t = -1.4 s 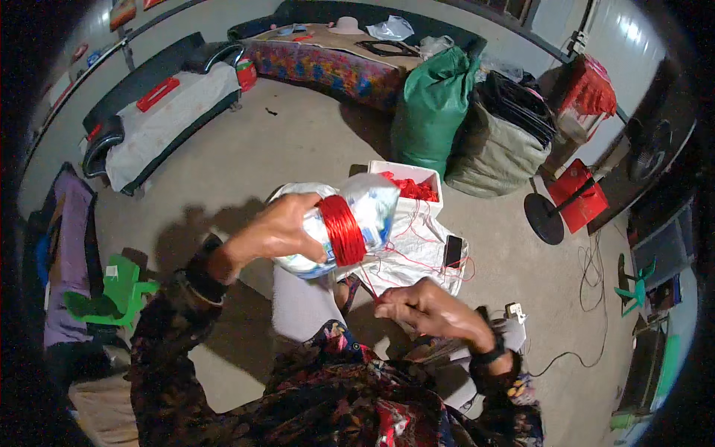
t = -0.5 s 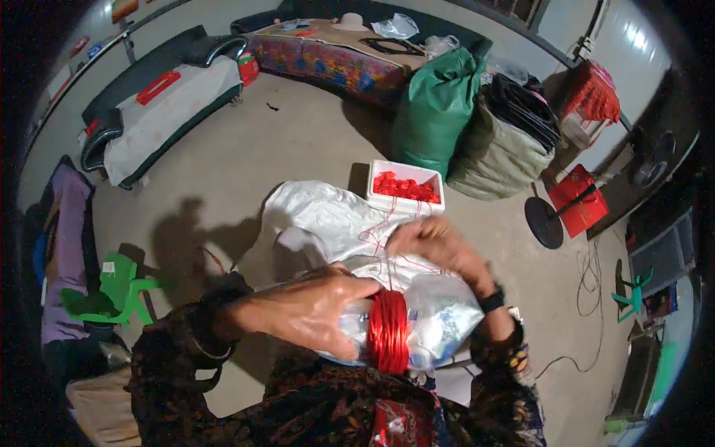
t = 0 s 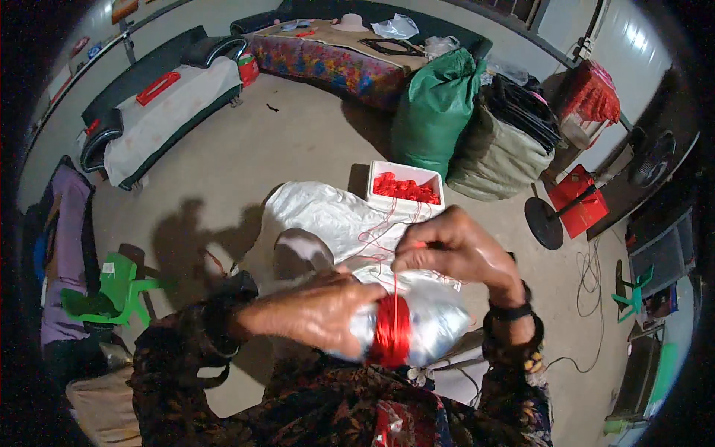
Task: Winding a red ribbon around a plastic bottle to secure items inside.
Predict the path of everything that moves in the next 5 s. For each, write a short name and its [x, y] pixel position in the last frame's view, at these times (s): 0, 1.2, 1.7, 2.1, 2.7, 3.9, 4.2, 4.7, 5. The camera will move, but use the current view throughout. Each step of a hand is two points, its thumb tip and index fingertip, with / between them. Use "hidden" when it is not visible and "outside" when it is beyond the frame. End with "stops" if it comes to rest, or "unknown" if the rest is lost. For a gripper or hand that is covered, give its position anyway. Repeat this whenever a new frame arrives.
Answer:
blue and white plastic package: [402, 323] [379, 323] [349, 258] [370, 348] [365, 359] [398, 316] [387, 352] [381, 351] [353, 264]
red ribbon coil: [391, 330] [384, 324] [359, 257] [374, 350] [366, 365] [375, 325] [376, 352] [370, 353] [354, 266]
left hand: [355, 350]/[374, 300] [350, 349]/[364, 306] [339, 282]/[346, 244] [343, 370]/[368, 341] [341, 393]/[353, 361] [352, 350]/[368, 302] [339, 370]/[361, 336] [331, 368]/[356, 338] [333, 300]/[344, 262]
right hand: [401, 267]/[399, 264] [403, 291]/[399, 288] [385, 319]/[381, 320] [389, 398]/[378, 392] [412, 412]/[406, 407] [401, 323]/[390, 322] [400, 319]/[392, 313] [399, 308]/[389, 310] [378, 343]/[375, 342]

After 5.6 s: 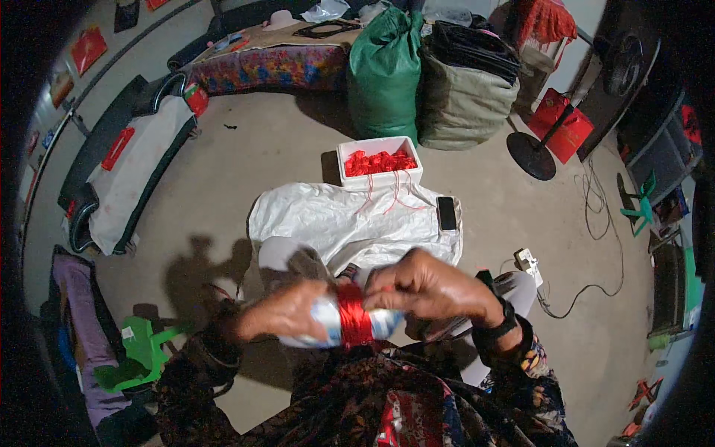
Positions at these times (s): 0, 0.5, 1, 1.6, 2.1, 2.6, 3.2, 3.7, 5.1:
blue and white plastic package: [341, 318] [327, 316] [379, 308] [345, 274] [378, 337] [384, 314] [358, 292] [405, 354] [415, 359]
red ribbon coil: [353, 315] [349, 307] [366, 320] [348, 275] [378, 335] [376, 324] [361, 291] [392, 364] [396, 372]
left hand: [331, 348]/[350, 301] [331, 339]/[348, 297] [345, 345]/[356, 276] [336, 307]/[334, 272] [354, 359]/[356, 326] [352, 353]/[363, 300] [345, 320]/[346, 286] [366, 393]/[384, 345] [371, 389]/[386, 347]
right hand: [374, 307]/[370, 304] [365, 319]/[365, 318] [388, 288]/[373, 275] [392, 313]/[387, 313] [390, 305]/[383, 305] [394, 325]/[381, 302] [413, 312]/[409, 317] [409, 307]/[389, 287] [415, 335]/[403, 330]

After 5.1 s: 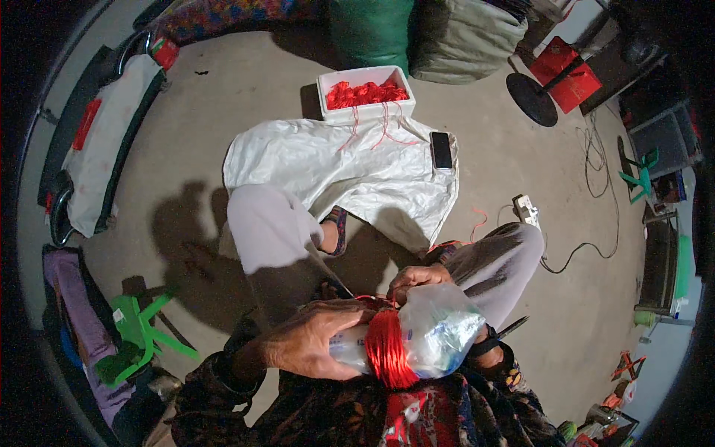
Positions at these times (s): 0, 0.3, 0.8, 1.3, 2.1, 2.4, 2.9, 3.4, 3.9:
blue and white plastic package: [411, 337] [402, 327] [381, 329] [385, 333] [384, 343] [357, 319] [349, 309] stops
red ribbon coil: [389, 350] [379, 343] [350, 358] [354, 362] [349, 368] [342, 346] [344, 325] [345, 320] [347, 319]
left hand: [361, 375]/[375, 323] [356, 376]/[372, 314] [341, 381]/[344, 307] [344, 391]/[359, 321] [347, 397]/[362, 316] [331, 375]/[347, 311] [327, 348]/[337, 298] [328, 342]/[340, 301] [331, 343]/[342, 299]
right hand: [410, 301]/[394, 294] [417, 324]/[406, 289] [411, 341]/[398, 337] [418, 350]/[405, 347] [411, 352]/[407, 351] [406, 340]/[398, 337] [405, 330]/[404, 324] [396, 340]/[396, 329] [397, 337]/[396, 328]

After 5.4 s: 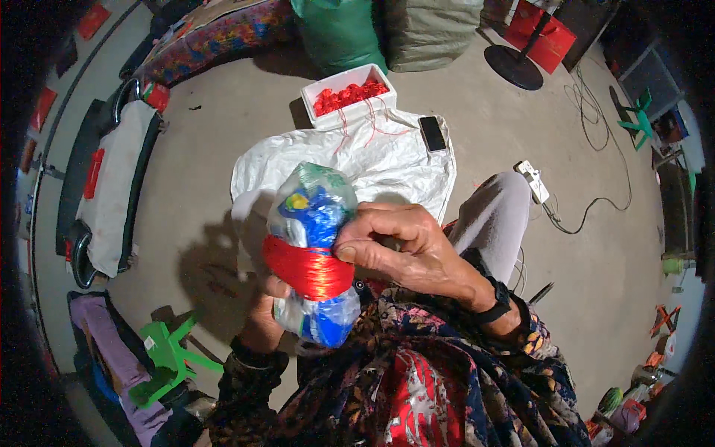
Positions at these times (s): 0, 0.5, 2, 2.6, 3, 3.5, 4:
red ribbon coil: [308, 268] [275, 275] [284, 286] [305, 280] [305, 275] [311, 283] [312, 274]
right hand: [344, 257]/[345, 252] [297, 241]/[305, 253] [350, 289]/[341, 267] [358, 286]/[359, 277] [405, 233]/[389, 238] [366, 269]/[354, 259] [365, 267]/[352, 257]

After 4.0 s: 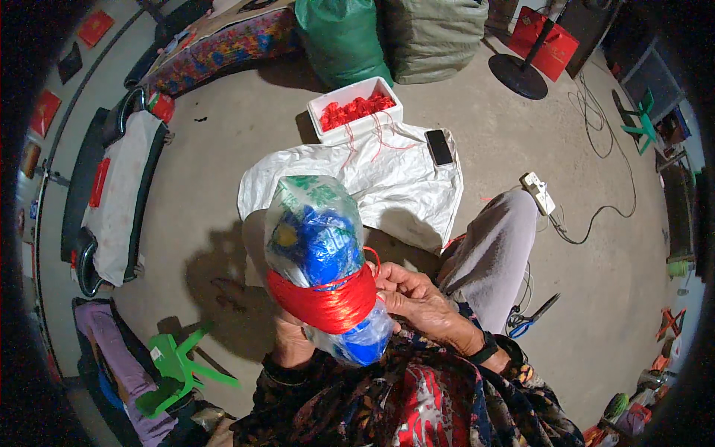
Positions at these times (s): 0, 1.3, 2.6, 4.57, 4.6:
blue and white plastic package: hidden hidden [324, 274] [337, 295] [337, 294]
red ribbon coil: [325, 302] [330, 295] [323, 286] [336, 292] [336, 290]
right hand: [377, 295]/[363, 284] [374, 296]/[366, 295] [375, 295]/[367, 299] [371, 272]/[371, 271] [371, 270]/[370, 269]

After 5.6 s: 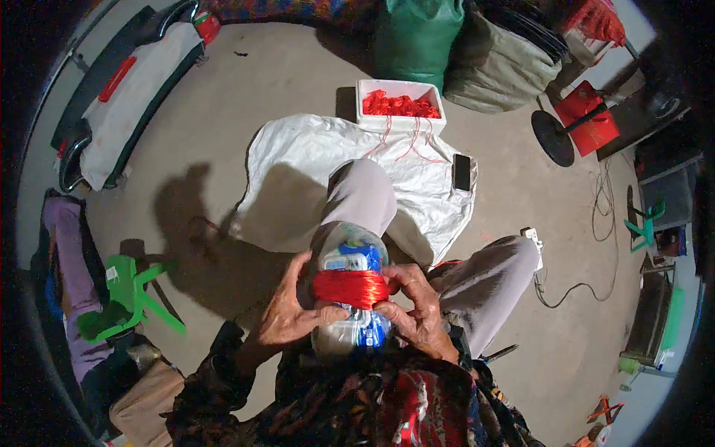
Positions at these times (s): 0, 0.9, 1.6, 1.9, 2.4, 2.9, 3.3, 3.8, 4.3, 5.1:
blue and white plastic package: [351, 293] [352, 297] [362, 297] [364, 301] [365, 308] [385, 315] [410, 336] [399, 341] [413, 355] [406, 336]
red ribbon coil: [351, 287] [351, 288] [359, 280] [359, 272] [359, 277] [389, 280] [418, 309] [404, 327] [423, 324] [429, 270]
left hand: [341, 315]/[310, 258] [350, 307]/[337, 252] [360, 293]/[345, 264] [356, 279]/[349, 262] [327, 308]/[311, 270] [356, 306]/[352, 264] [386, 326]/[383, 277] [380, 364]/[394, 284] [405, 344]/[413, 294] [391, 258]/[403, 254]
right hand: [376, 311]/[385, 273] [379, 309]/[381, 273] [382, 295]/[386, 269] [382, 282]/[385, 265] [392, 278]/[388, 266] [428, 289]/[426, 265] [462, 321]/[460, 290] [459, 343]/[459, 294] [471, 350]/[457, 295] [460, 292]/[442, 273]

